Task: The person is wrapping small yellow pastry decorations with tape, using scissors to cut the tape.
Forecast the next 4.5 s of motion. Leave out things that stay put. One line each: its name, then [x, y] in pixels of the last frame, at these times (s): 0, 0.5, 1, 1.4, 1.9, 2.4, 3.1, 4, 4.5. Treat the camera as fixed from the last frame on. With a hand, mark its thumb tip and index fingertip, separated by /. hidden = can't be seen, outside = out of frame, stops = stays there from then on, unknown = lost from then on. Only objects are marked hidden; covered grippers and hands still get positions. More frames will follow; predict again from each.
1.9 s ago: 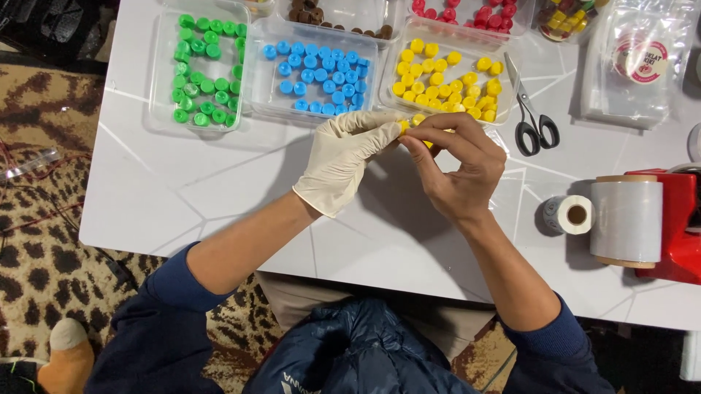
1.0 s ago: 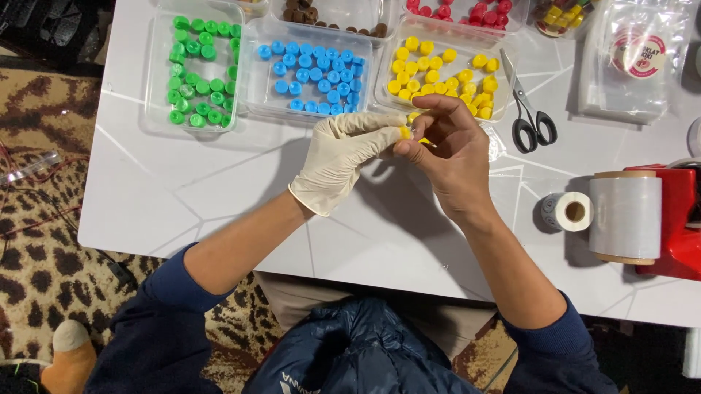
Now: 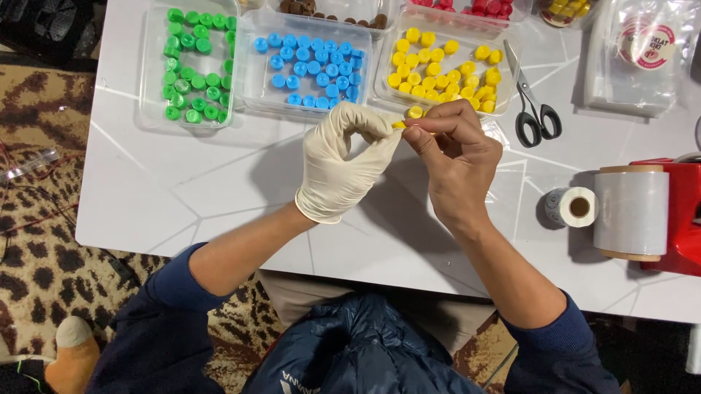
small yellow cup-shaped decoration: [399, 126] [401, 125] [405, 124] [403, 127] [398, 128] [395, 130] hidden [398, 146] [398, 154]
left hand: [402, 131]/[385, 132] [404, 126]/[396, 110] [416, 127]/[413, 103] [412, 133]/[409, 102] [405, 135]/[400, 109] [405, 140]/[393, 115] [403, 135]/[396, 108] [403, 129]/[415, 109] [406, 138]/[417, 113]
right hand: [405, 124]/[409, 116] [414, 120]/[409, 125] [417, 117]/[413, 120] [414, 120]/[413, 122] [412, 124]/[406, 115] [403, 150]/[399, 119] [408, 136]/[397, 133] [397, 149]/[396, 134] [397, 152]/[398, 141]

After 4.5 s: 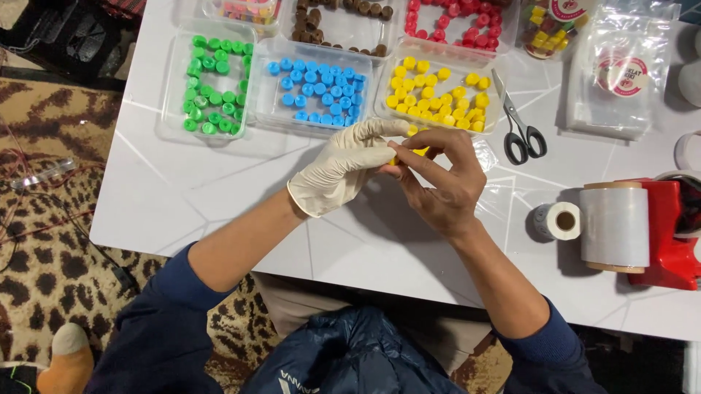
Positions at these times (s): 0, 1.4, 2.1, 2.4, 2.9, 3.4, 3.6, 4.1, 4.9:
small yellow cup-shaped decoration: [392, 161] [395, 141] [395, 141] [395, 142] [394, 142] [393, 142] [400, 151] [414, 179] [413, 178]
left hand: [399, 146]/[410, 125] [402, 146]/[396, 120] [394, 141]/[397, 124] [393, 143]/[396, 127] [392, 142]/[394, 131] [391, 145]/[392, 128] [399, 157]/[402, 137] [412, 183]/[415, 166] [410, 182]/[414, 165]
right hand: [392, 159]/[392, 149] [397, 143]/[399, 124] [397, 148]/[388, 140] [401, 145]/[393, 137] [397, 147]/[394, 143] [446, 142]/[448, 146] [583, 185]/[597, 185] outside outside

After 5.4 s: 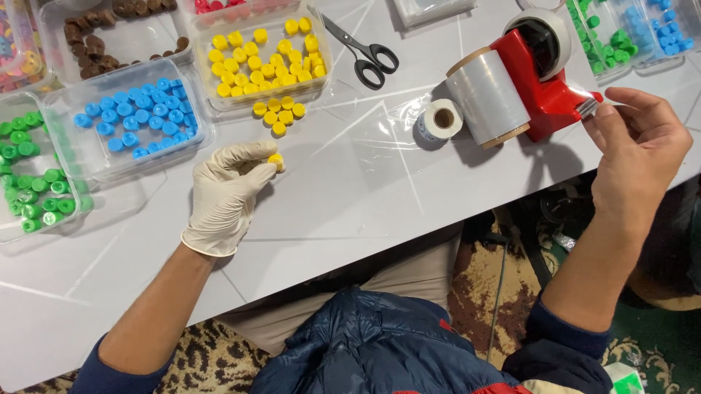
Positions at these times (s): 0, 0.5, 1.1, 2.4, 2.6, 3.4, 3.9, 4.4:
short piece of clear tape: [592, 103] [592, 107] [594, 110] [291, 167] [280, 166] stops
left hand: [274, 168]/[270, 147] [274, 169]/[271, 148] [276, 169]/[272, 149] [277, 162]/[261, 138] [281, 167]/[257, 137] [270, 169]/[263, 157] [276, 172]/[267, 158] [281, 173]/[271, 157]
right hand: [608, 102]/[609, 92] [595, 109]/[602, 105] [595, 111]/[601, 96] [298, 160]/[316, 151] [284, 163]/[302, 158] [290, 167]/[309, 157] [291, 171]/[305, 157] [286, 170]/[296, 157]

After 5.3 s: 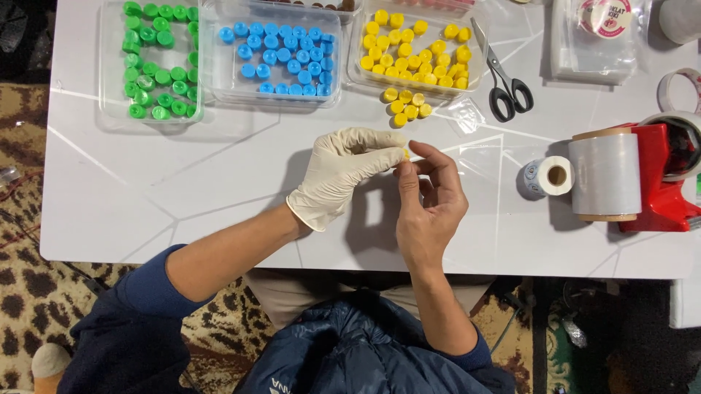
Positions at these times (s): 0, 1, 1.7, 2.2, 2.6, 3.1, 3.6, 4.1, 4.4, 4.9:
small yellow cup-shaped decoration: [405, 155] [406, 166] [413, 171] [410, 175] [415, 182] [411, 184] [415, 176] [409, 174] [406, 174] [405, 180]
left hand: [408, 155]/[401, 140] [404, 158]/[393, 149] [417, 176]/[406, 154] [417, 185]/[403, 164] [417, 189]/[404, 169] [412, 189]/[399, 169] [418, 182]/[409, 159] [415, 183]/[407, 163] [411, 184]/[406, 156] [416, 191]/[412, 159]
right hand: [406, 162]/[413, 148] [396, 168]/[411, 157] [409, 175]/[435, 162] [409, 178]/[416, 163] [409, 182]/[430, 160] [406, 183]/[409, 170] [409, 181]/[420, 159] [411, 179]/[418, 172] [413, 181]/[416, 172] [408, 187]/[410, 176]

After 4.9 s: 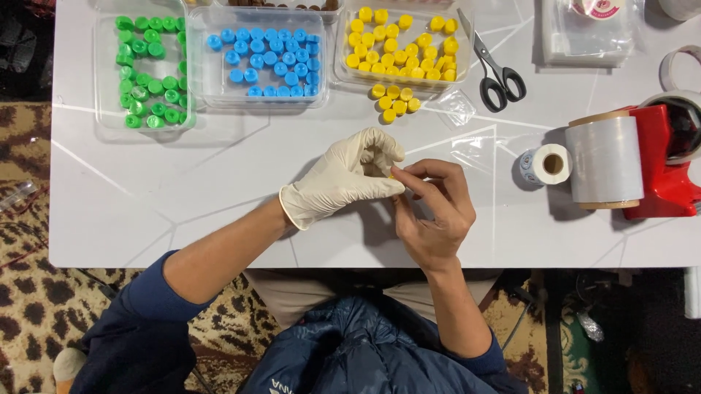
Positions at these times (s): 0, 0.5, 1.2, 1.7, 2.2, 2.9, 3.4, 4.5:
small yellow cup-shaped decoration: [392, 175] [394, 175] [397, 176] [401, 171] [404, 165] hidden hidden [411, 103]
left hand: [403, 186]/[399, 154] [404, 190]/[404, 149] [398, 162]/[406, 136] [401, 179]/[405, 146] [406, 175]/[403, 141] [305, 96]/[324, 86] [301, 94]/[312, 88] [377, 192]/[391, 154]
right hand: [396, 182]/[395, 171] [387, 181]/[394, 169] [391, 175]/[402, 161] [393, 178]/[397, 162] [395, 177]/[409, 160] [357, 145]/[353, 135] [336, 128]/[346, 113] [508, 146]/[491, 132]

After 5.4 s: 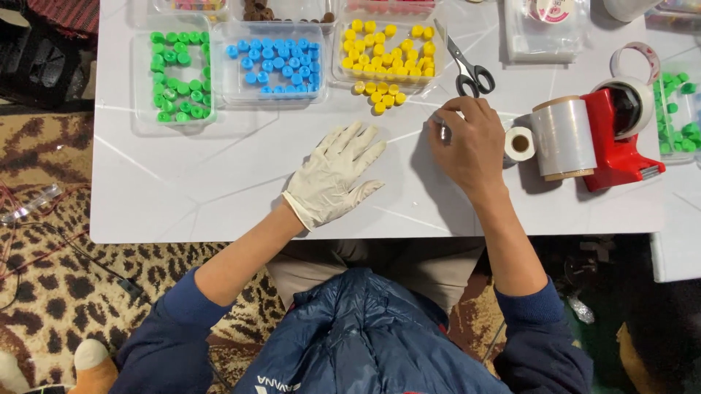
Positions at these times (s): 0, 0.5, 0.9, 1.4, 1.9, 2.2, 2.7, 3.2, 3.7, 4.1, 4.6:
small clear plastic film square: hidden [440, 103] [415, 128] [388, 146] [394, 139] [394, 133] [371, 86] [360, 83] [357, 80] [361, 85] [360, 86]
left hand: [381, 189]/[385, 144] [388, 170]/[396, 131] [395, 144]/[396, 102] [376, 115]/[387, 88] [384, 131]/[394, 114] [382, 131]/[389, 108] [362, 91]/[365, 58] [350, 86]/[351, 56] [347, 81]/[348, 54] [349, 92]/[350, 61] [346, 90]/[347, 60]
right hand: [436, 121]/[438, 115] [439, 114]/[438, 113] [419, 121]/[416, 119] [387, 139]/[387, 142] [393, 143]/[380, 138] [405, 157]/[391, 146] [480, 46]/[481, 29] [441, 38]/[440, 39] [410, 57]/[409, 56] [437, 42]/[433, 40] [426, 56]/[415, 50]

